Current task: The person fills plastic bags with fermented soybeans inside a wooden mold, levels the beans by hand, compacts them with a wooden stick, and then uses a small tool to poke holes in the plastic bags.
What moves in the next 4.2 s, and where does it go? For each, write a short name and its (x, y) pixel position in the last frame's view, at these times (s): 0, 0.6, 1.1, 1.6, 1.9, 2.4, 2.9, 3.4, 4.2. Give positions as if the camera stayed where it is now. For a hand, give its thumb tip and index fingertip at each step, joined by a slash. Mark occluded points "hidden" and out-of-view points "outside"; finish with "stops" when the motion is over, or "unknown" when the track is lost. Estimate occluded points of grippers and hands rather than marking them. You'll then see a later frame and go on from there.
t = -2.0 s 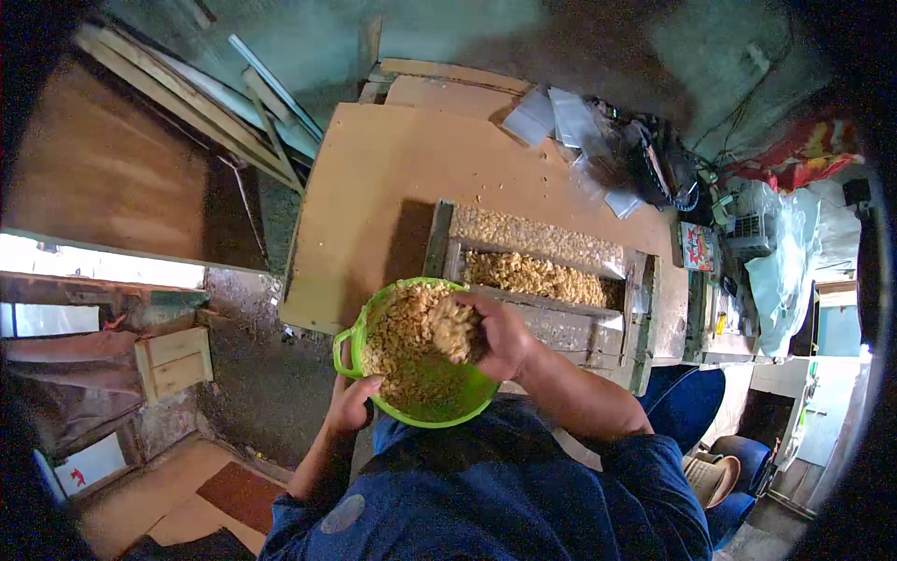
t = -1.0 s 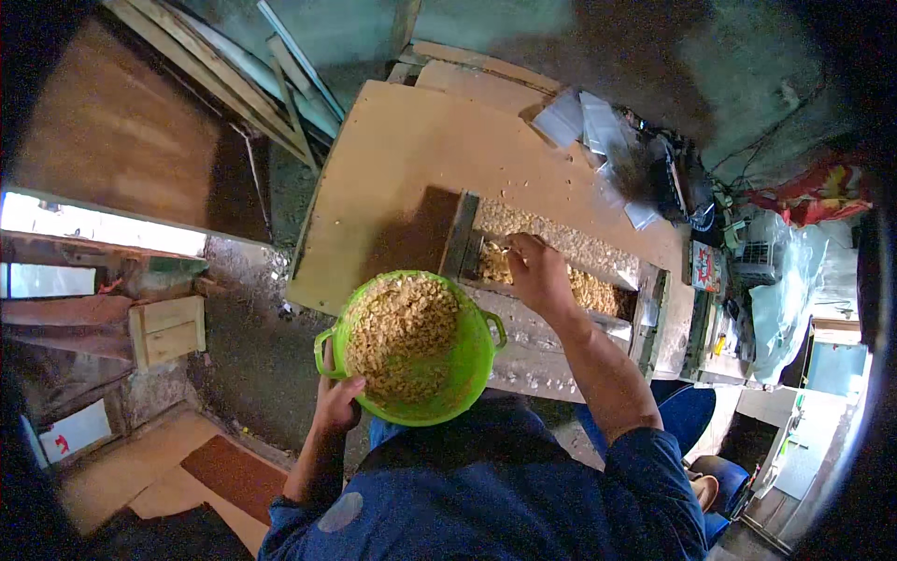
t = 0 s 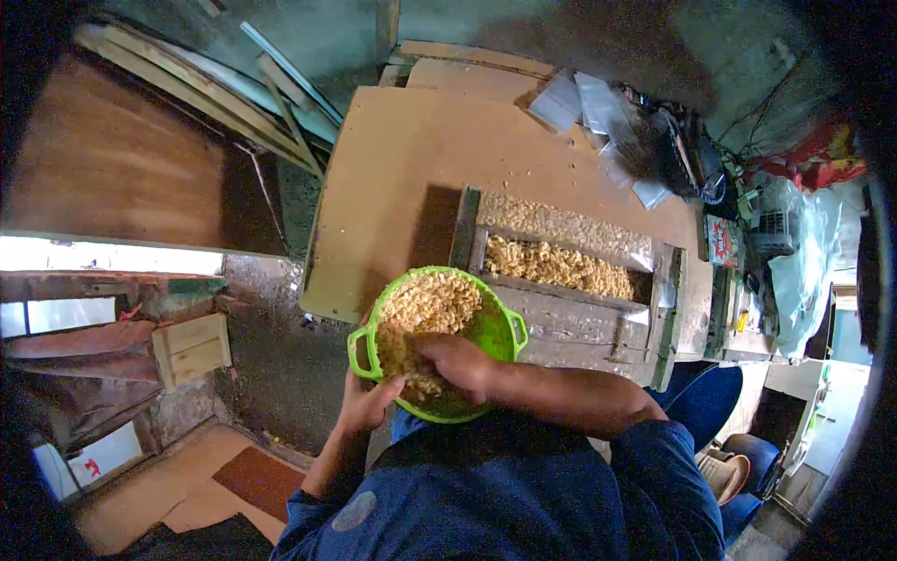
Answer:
green plastic colander: (439, 344) (430, 343) (424, 342) (421, 345) (425, 345) (433, 349) (439, 351) (447, 352) (454, 355)
left hand: (403, 377)/(380, 325) (387, 376)/(363, 327) (378, 377)/(355, 328) (374, 379)/(348, 337) (375, 380)/(348, 332) (381, 380)/(352, 337) (388, 385)/(357, 340) (394, 387)/(365, 341) (405, 391)/(372, 345)
right hand: (412, 344)/(401, 349) (509, 238)/(509, 239) (500, 257)/(501, 238) (524, 265)/(525, 249) (522, 276)/(519, 255) (544, 276)/(542, 257) (557, 281)/(559, 261) (572, 283)/(573, 262) (608, 288)/(610, 273)

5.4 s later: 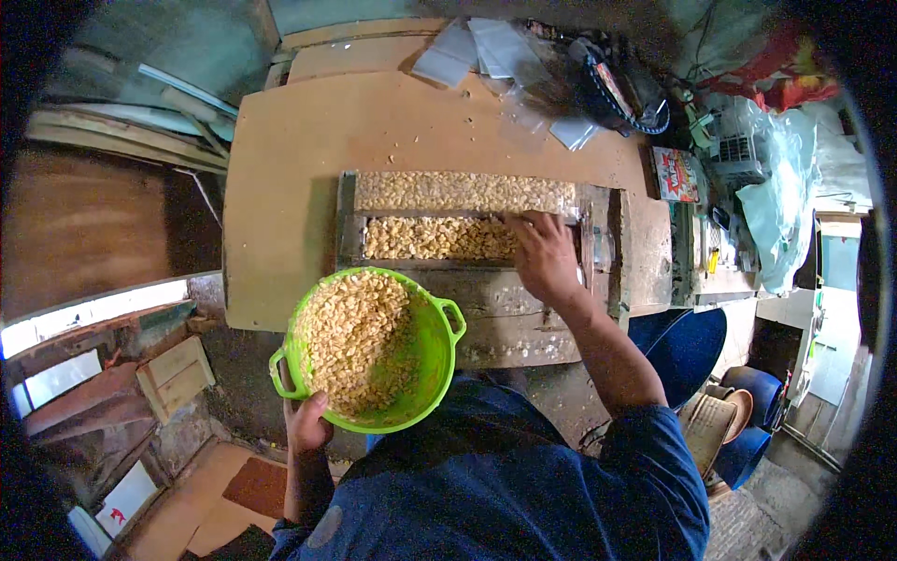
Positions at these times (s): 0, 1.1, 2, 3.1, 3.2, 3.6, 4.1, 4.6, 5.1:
green plastic colander: (370, 351) (333, 350) (407, 353) (424, 345) (425, 346) (440, 346) (467, 346) stops
left hand: (311, 392)/(308, 362) (291, 392)/(273, 349) (363, 391)/(344, 340) (377, 390)/(353, 340) (381, 391)/(354, 339) (403, 392)/(370, 337) (443, 386)/(402, 328) (434, 387)/(393, 331) (429, 389)/(386, 332)
right hand: (523, 246)/(515, 221) (415, 258)/(395, 246) (403, 406)/(383, 396) (562, 228)/(563, 226) (567, 230)/(566, 228) (560, 238)/(553, 230) (457, 361)/(443, 341) (440, 347)/(421, 353) (547, 228)/(544, 226)

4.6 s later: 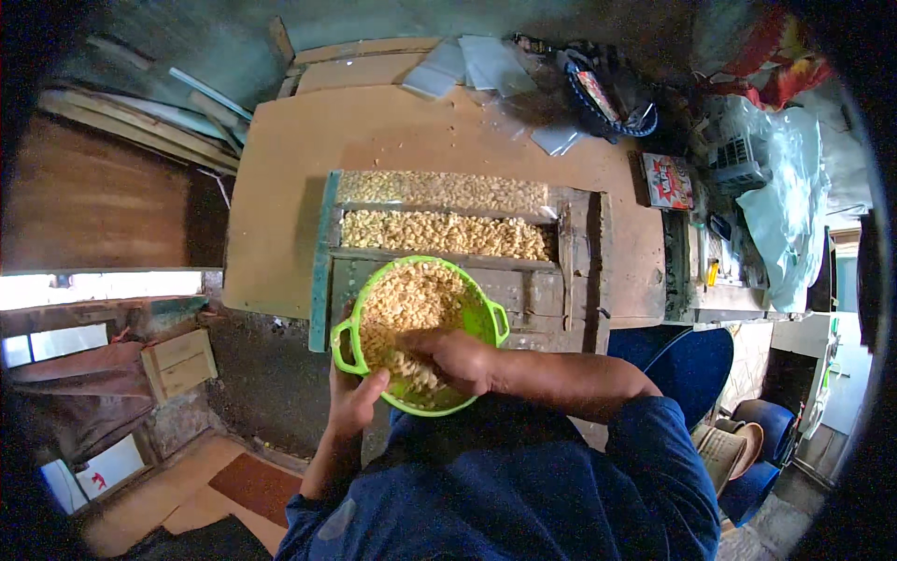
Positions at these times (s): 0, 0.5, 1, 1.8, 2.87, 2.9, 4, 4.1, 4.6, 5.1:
left hand: (385, 373)/(357, 318) (375, 371)/(351, 318) (368, 373)/(344, 325) (367, 374)/(341, 325) (389, 373)/(360, 316) (390, 374)/(360, 315) (381, 376)/(352, 323) stops
right hand: (401, 338)/(385, 345) (515, 226)/(516, 227) (507, 249)/(503, 229) (565, 243)/(551, 233) (448, 364)/(437, 347) (453, 370)/(445, 353) (540, 229)/(538, 224) (541, 231)/(538, 223) (554, 243)/(548, 228) (574, 254)/(560, 241)

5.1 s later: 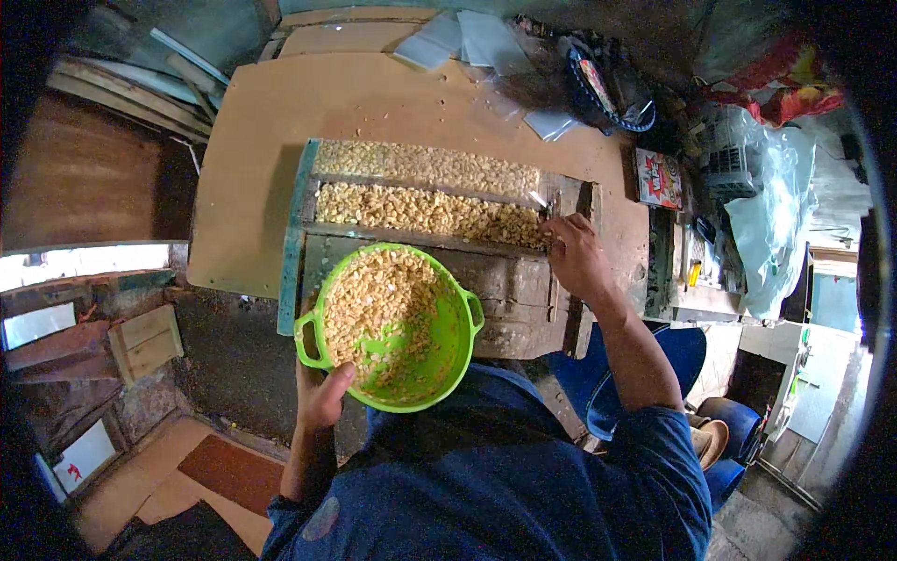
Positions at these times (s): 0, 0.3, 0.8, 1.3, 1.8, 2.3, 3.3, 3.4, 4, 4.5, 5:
green plastic colander: (392, 327) (394, 329) (394, 330) (392, 331) (390, 330) (392, 329) (378, 325) (375, 324) (399, 326) (395, 329) (364, 331)
left hand: (350, 367)/(321, 307) (353, 367)/(321, 304) (350, 370)/(322, 313) (347, 371)/(324, 319) (342, 370)/(327, 321) (344, 368)/(327, 323) (324, 365)/(306, 310) (327, 364)/(308, 313) (358, 363)/(331, 305) (349, 368)/(324, 305) (311, 371)/(287, 325)
right hand: (560, 243)/(546, 228) (548, 240)/(542, 223) (538, 226)/(535, 209) (535, 242)/(527, 222) (412, 356)/(399, 341) (421, 357)/(410, 348) (538, 239)/(533, 216) (523, 246)/(520, 224) (429, 316)/(414, 299) (544, 224)/(542, 215) (546, 222)/(543, 211)

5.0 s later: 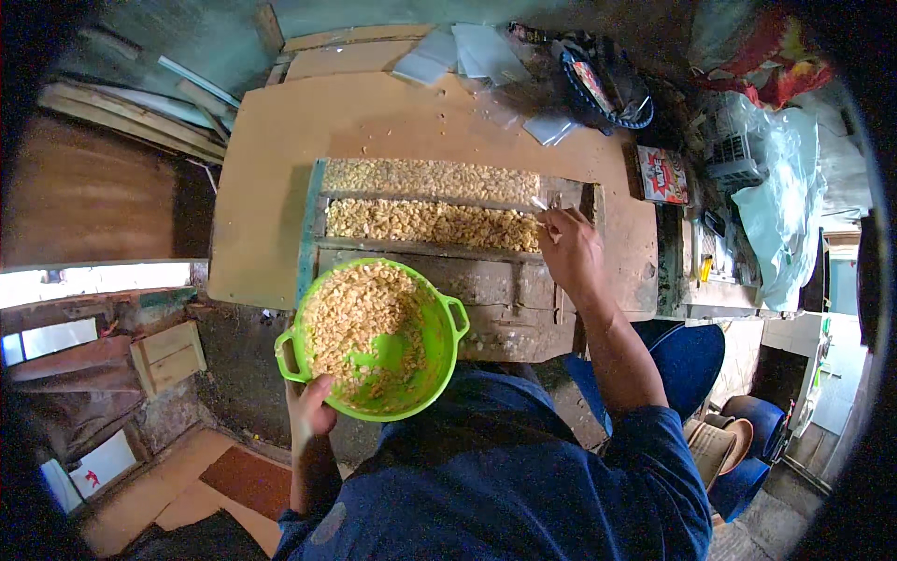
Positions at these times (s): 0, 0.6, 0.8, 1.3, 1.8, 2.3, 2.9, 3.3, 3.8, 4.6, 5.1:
green plastic colander: (376, 339) (303, 320) (282, 308) (240, 275) (237, 249) (235, 249) (243, 253) (245, 254) (244, 250) (240, 248) (237, 246)
wooden stick: (555, 283) (557, 254) (571, 249) (512, 244) (336, 259) (371, 261) (402, 262) (384, 254) (413, 262) (493, 255) (499, 264)
left hand: (324, 377)/(303, 335) (253, 368)/(247, 330) (232, 354)/(228, 317) (210, 321)/(208, 297) (213, 291)/(209, 270) (212, 290)/(212, 269) (224, 298)/(229, 284) (229, 296)/(237, 284) (226, 291)/(233, 281) (220, 309)/(221, 296) (248, 349)/(237, 344)
right hand: (548, 226)/(544, 215) (555, 291)/(566, 283) (577, 291)/(583, 283) (528, 290)/(525, 284) (361, 302)/(368, 293) (377, 305)/(389, 304) (400, 312)/(411, 306) (384, 298)/(392, 296) (435, 307)/(445, 298) (496, 305)/(501, 300) (499, 309)/(505, 301)

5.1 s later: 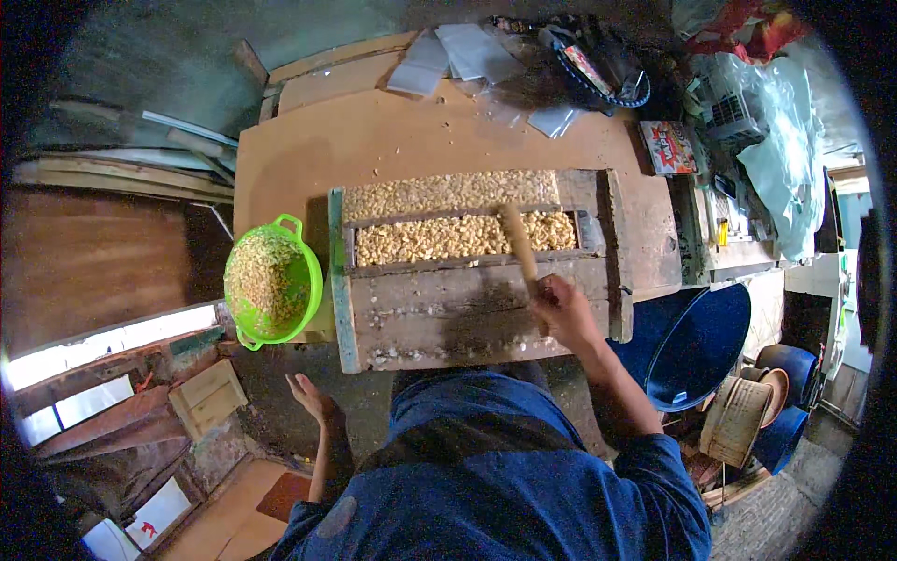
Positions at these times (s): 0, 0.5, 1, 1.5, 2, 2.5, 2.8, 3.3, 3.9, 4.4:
wooden stick: (527, 265) (559, 267) (574, 272) (587, 287) (584, 273) (600, 288) (596, 296) (604, 283) (601, 298) (582, 321)
left hand: (298, 374)/(286, 370) (340, 381)/(323, 381) (344, 375)/(330, 375) (359, 383)/(343, 373) (364, 381)/(339, 375) (363, 372)/(343, 372) stops
right hand: (531, 302)/(536, 293) (559, 300)/(563, 296) (575, 303)/(576, 299) (590, 321)/(593, 317) (587, 307)/(589, 302) (600, 325)/(603, 320) (603, 331)/(606, 323) (608, 320)/(611, 312) (609, 332)/(612, 325) (583, 356)/(589, 351)

